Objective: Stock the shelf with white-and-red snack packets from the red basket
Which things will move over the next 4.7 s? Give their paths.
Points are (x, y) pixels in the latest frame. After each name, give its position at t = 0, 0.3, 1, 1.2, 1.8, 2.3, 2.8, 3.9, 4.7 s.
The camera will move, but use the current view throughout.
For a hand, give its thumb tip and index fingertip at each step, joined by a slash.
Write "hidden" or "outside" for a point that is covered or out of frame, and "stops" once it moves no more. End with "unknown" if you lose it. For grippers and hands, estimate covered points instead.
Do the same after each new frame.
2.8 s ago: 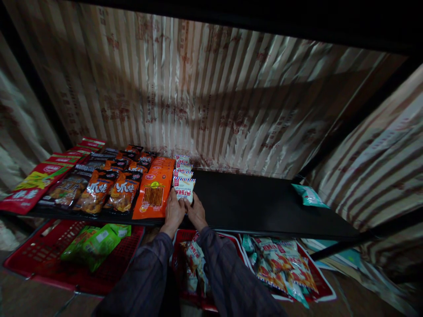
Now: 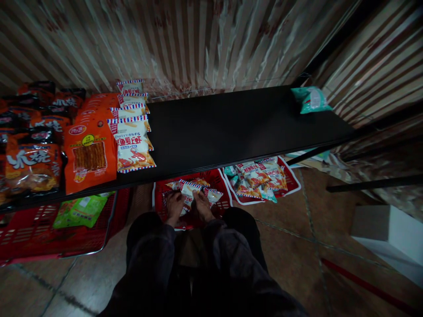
white-and-red snack packet: (189, 195) (193, 200) (199, 237) (187, 228) (189, 248) (192, 257) (181, 252) (184, 270) (191, 256)
left hand: (183, 197)/(184, 196) (180, 193)/(179, 188) (177, 214)/(181, 213) (155, 208)/(164, 205) (150, 200)/(153, 210) (150, 211)/(150, 210) (148, 212)/(147, 202) (163, 213)/(157, 213) (166, 201)/(165, 196)
right hand: (195, 192)/(191, 191) (202, 189)/(198, 190) (220, 215)/(204, 210) (232, 226)/(213, 225) (196, 298)/(197, 273) (196, 306)/(197, 278) (225, 296)/(221, 269) (235, 307)/(235, 284) (240, 286)/(235, 271)

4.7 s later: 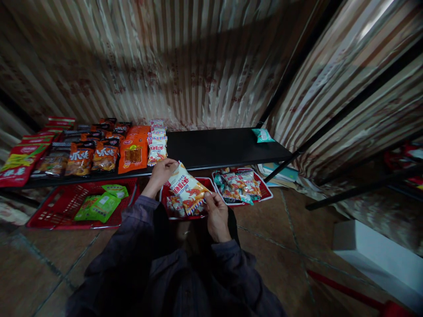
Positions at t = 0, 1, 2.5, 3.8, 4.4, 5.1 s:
left hand: (179, 165)/(178, 165) (180, 163)/(177, 169) (177, 171)/(176, 171) (180, 170)/(178, 171) (192, 184)/(193, 184) (188, 182)/(189, 183)
right hand: (206, 193)/(207, 198) (192, 204)/(185, 200) (202, 193)/(203, 193) (198, 188)/(195, 186) (205, 185)/(201, 184) (202, 189)/(200, 180)

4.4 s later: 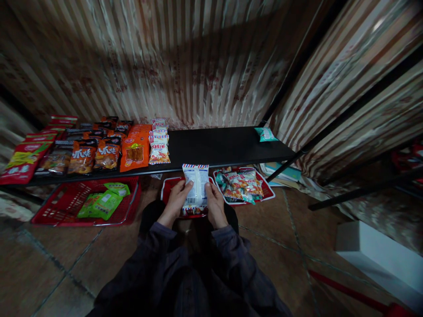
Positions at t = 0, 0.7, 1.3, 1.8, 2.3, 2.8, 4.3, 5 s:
white-and-red snack packet: (196, 187) (192, 186) (194, 183) (198, 185) (195, 183) (191, 181) (187, 175) (187, 174)
left hand: (194, 183)/(195, 183) (190, 181)/(190, 182) (186, 182)/(190, 181) (185, 185)/(185, 182) (188, 187)/(186, 184) (184, 189)/(183, 184) (181, 182)/(181, 179) (179, 182)/(180, 177)
right hand: (207, 184)/(203, 183) (204, 188)/(201, 179) (198, 189)/(197, 180) (203, 187)/(201, 183) (202, 186)/(199, 184) (196, 189)/(197, 184) (191, 181)/(193, 179) (191, 179)/(192, 177)

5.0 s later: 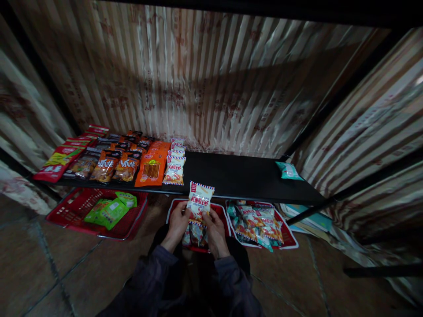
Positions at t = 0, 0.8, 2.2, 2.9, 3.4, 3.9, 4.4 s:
white-and-red snack packet: (199, 203) (205, 185) (197, 152) (194, 150) stops
left hand: (190, 210)/(192, 204) (195, 190)/(197, 186) (195, 160)/(194, 155) stops
right hand: (203, 211)/(204, 207) (207, 195)/(211, 187) (201, 158)/(202, 154) (198, 156)/(198, 155) stops

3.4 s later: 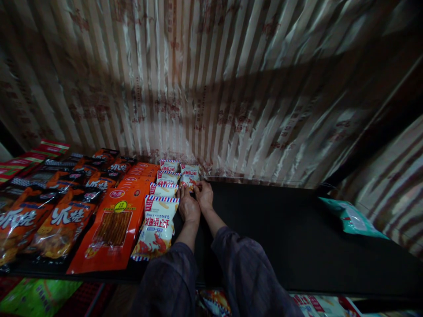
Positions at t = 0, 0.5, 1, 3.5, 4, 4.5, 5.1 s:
right hand: (197, 187)/(196, 186) (197, 189)/(195, 186) (199, 191)/(195, 184) (187, 190)/(185, 182) (172, 190)/(175, 182) (172, 193)/(174, 187) (163, 197)/(163, 187)

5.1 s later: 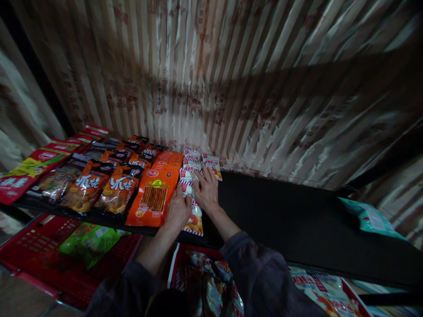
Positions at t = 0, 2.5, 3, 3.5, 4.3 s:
white-and-red snack packet: hidden (209, 289) (213, 283) (222, 298) outside
right hand: (195, 180)/(193, 172) (211, 306)/(210, 292) (212, 301)/(215, 283) (227, 309)/(229, 293) outside

